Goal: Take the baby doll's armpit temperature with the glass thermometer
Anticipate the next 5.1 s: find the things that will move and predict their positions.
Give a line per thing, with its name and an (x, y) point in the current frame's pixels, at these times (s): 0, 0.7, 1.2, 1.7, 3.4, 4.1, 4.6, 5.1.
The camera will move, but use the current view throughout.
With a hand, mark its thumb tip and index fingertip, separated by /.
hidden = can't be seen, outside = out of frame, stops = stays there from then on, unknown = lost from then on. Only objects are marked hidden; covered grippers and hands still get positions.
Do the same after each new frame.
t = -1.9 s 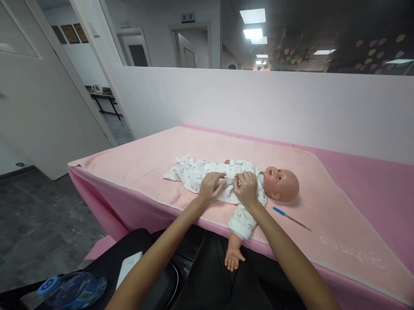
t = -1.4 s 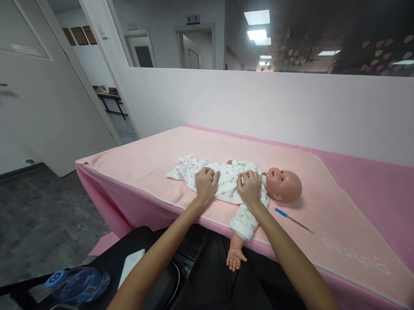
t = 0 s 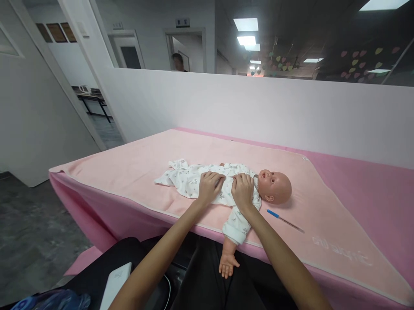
glass thermometer with blue end: (285, 220) (285, 220) (291, 216) (285, 222) (291, 200) (280, 192) (328, 184) (282, 218)
left hand: (224, 178)/(226, 180) (216, 180)/(220, 178) (216, 181)/(221, 181) (216, 181)/(221, 181) (217, 180)/(222, 181) (217, 180)/(221, 180) (217, 180)/(221, 180) (252, 183)/(255, 176)
right hand: (237, 178)/(233, 179) (286, 220)/(283, 215) (296, 214)/(294, 213) (275, 215)/(274, 220) (298, 187)/(284, 190) (266, 183)/(265, 194) (285, 184)/(271, 190) (277, 213)/(273, 207)

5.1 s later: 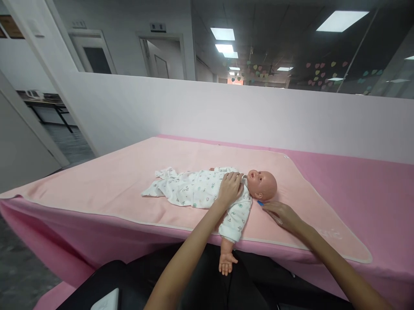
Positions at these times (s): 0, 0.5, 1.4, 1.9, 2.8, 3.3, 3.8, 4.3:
left hand: (242, 184)/(245, 178) (238, 185)/(241, 184) (235, 180)/(237, 181) (234, 180)/(236, 181) (223, 184)/(226, 181) (225, 185)/(227, 182) stops

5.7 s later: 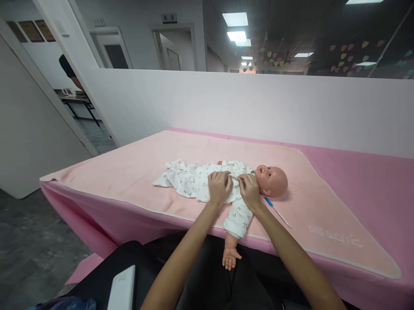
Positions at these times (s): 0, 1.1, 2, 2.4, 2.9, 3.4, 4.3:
glass thermometer with blue end: (278, 212) (278, 212) (278, 212) (278, 212) (278, 212) (277, 212) (270, 189)
left hand: (229, 177)/(231, 175) (215, 179)/(217, 180) (216, 178)/(217, 178) (205, 176)/(209, 172) (238, 174)/(239, 174) (233, 172)/(232, 177) (232, 149)/(238, 148)
right hand: (240, 179)/(237, 180) (241, 179)/(237, 180) (241, 178)/(237, 180) (240, 178)/(236, 179) (245, 183)/(240, 180) (286, 217)/(283, 218) (283, 197)/(280, 198)

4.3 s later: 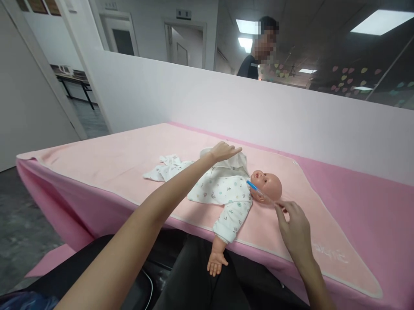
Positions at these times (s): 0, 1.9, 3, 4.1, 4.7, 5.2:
left hand: (230, 151)/(237, 151) (194, 171)/(193, 176) (228, 165)/(224, 170) stops
right hand: (277, 206)/(273, 206) (249, 185)/(244, 189) (282, 171)/(275, 171) (278, 173)/(270, 175) (291, 173)/(287, 172) (275, 173)/(269, 174)

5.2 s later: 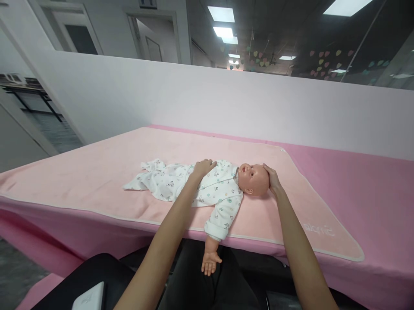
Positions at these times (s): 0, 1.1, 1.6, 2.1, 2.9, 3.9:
right hand: (262, 164)/(257, 166) (270, 163)/(267, 161) (263, 164)/(258, 167) (264, 164)/(257, 167) (263, 164)/(257, 168) (266, 162)/(258, 164)

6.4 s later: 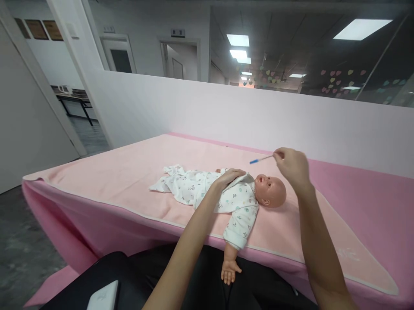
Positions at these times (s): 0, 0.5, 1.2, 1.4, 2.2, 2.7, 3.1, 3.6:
glass thermometer with blue end: (263, 158) (249, 154) (245, 153) (245, 152) (251, 158) (278, 188) (279, 219) (275, 221)
right hand: (277, 155)/(272, 158) (274, 158)/(270, 158) (269, 154)/(264, 162) (269, 154)/(263, 162) (279, 149)/(270, 164) (301, 187)/(295, 194) (296, 218)/(294, 230) (289, 226)/(290, 234)

